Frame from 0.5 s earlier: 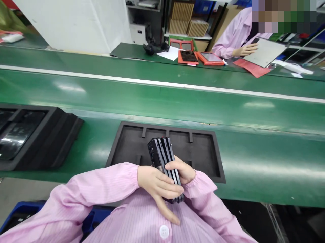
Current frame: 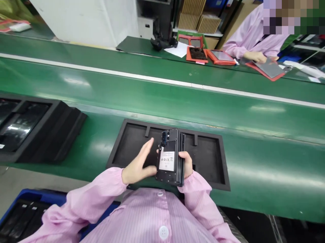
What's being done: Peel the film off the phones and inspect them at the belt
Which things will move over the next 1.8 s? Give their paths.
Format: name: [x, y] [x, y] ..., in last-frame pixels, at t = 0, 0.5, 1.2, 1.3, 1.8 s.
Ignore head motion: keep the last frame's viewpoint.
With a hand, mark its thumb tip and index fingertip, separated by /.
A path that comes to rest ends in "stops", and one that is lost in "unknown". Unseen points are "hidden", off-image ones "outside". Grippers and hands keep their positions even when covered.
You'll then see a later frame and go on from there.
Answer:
stack of black phones: [178, 159] [160, 151] [186, 150] [187, 155] [191, 155]
black phone with white label: [168, 155] [145, 145] [126, 142] [126, 144] [133, 145]
left hand: [157, 169]/[157, 143] [146, 157]/[133, 135] [122, 144]/[112, 132] [121, 147]/[106, 136] [132, 153]/[115, 140]
right hand: [175, 152]/[166, 149] [155, 149]/[158, 142] [180, 143]/[179, 141] [186, 143]/[182, 146] [188, 143]/[188, 146]

